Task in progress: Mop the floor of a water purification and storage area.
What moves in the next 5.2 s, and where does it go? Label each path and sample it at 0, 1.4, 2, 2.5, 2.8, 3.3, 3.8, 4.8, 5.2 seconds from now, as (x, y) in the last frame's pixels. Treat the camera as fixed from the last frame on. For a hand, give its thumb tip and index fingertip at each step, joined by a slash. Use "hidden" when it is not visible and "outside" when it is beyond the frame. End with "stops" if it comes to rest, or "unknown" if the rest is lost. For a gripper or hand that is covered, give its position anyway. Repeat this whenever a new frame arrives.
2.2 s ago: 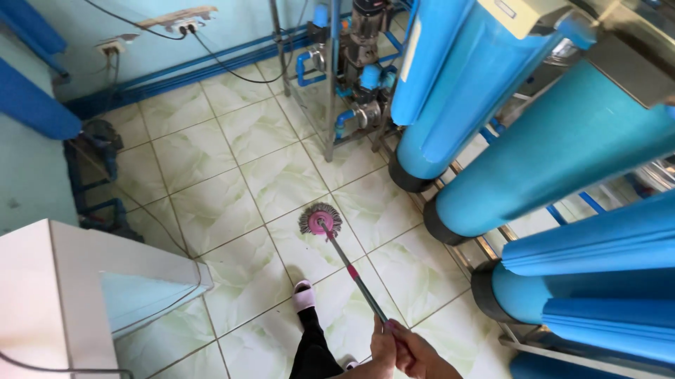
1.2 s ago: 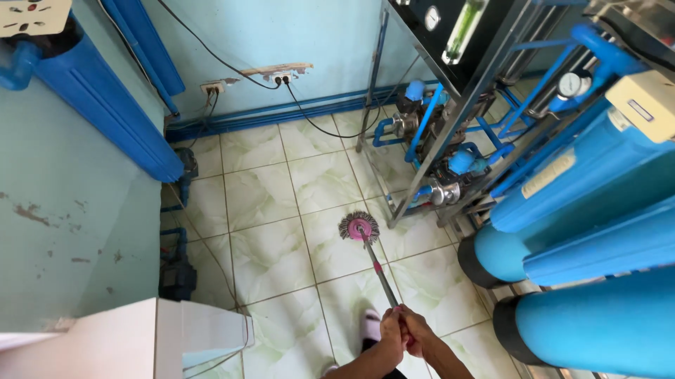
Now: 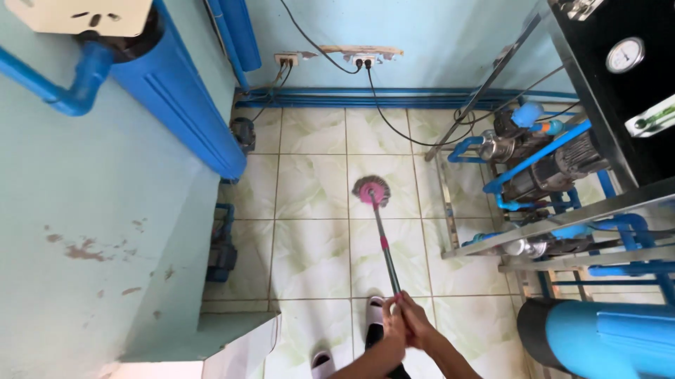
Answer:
pink spin mop with metal handle: (384, 242) (338, 207) (282, 183) (298, 263) (286, 262) (303, 273) (296, 336) outside outside
left hand: (395, 300)/(397, 296) (369, 265)/(362, 257) (309, 225)/(309, 221) (340, 310)/(338, 299) (331, 304)/(325, 294) (361, 317)/(373, 319) (359, 372)/outside outside outside
right hand: (399, 296)/(395, 292) (364, 247)/(364, 245) (304, 214)/(303, 218) (345, 305)/(341, 301) (331, 298)/(329, 296) (361, 322)/(355, 312) outside outside outside

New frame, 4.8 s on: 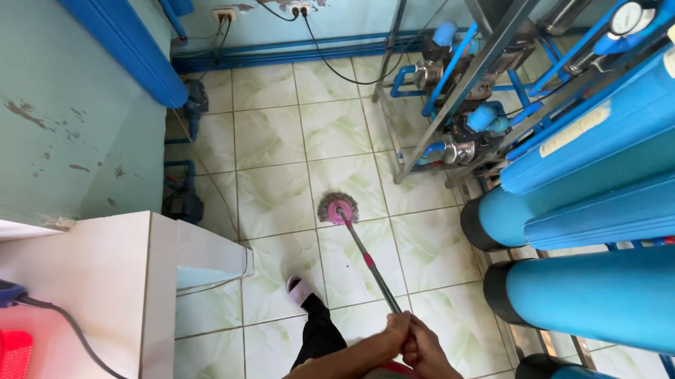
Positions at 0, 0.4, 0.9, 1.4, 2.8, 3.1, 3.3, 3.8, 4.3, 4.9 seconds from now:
pink spin mop with metal handle: (366, 256) (385, 255) (398, 170) (398, 187) (408, 314) (431, 283) (441, 251) (441, 279) (411, 338) (424, 288)
left hand: (406, 310)/(408, 322) (414, 315)/(409, 324) (410, 219)/(412, 227) (402, 245)/(388, 248) (413, 377)/(408, 375) (417, 342)/(414, 345) (429, 304)/(421, 305) (424, 334)/(416, 308) outside (425, 340)/(420, 330)
right hand: (407, 320)/(398, 315) (414, 321)/(408, 315) (407, 220)/(405, 213) (403, 241)/(398, 235) unknown

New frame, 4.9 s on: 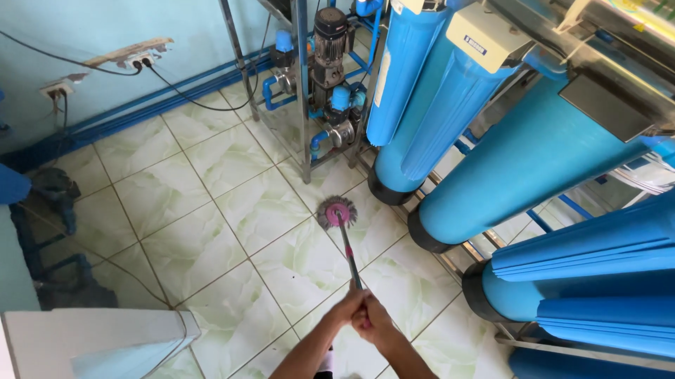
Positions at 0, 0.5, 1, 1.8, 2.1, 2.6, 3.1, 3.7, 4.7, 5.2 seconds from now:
pink spin mop with metal handle: (348, 249) (349, 270) (366, 337) (324, 268) (315, 265) (329, 346) outside (284, 330) outside outside
left hand: (368, 291)/(363, 286) (371, 317)/(361, 305) (423, 376)/(410, 368) (350, 300)/(342, 297) (334, 303)/(341, 309) (372, 374)/outside outside (324, 347)/(330, 358) outside outside
right hand: (365, 296)/(365, 299) (371, 327)/(367, 321) outside (351, 307)/(353, 312) (342, 307)/(343, 318) outside outside (328, 358)/(327, 356) outside outside

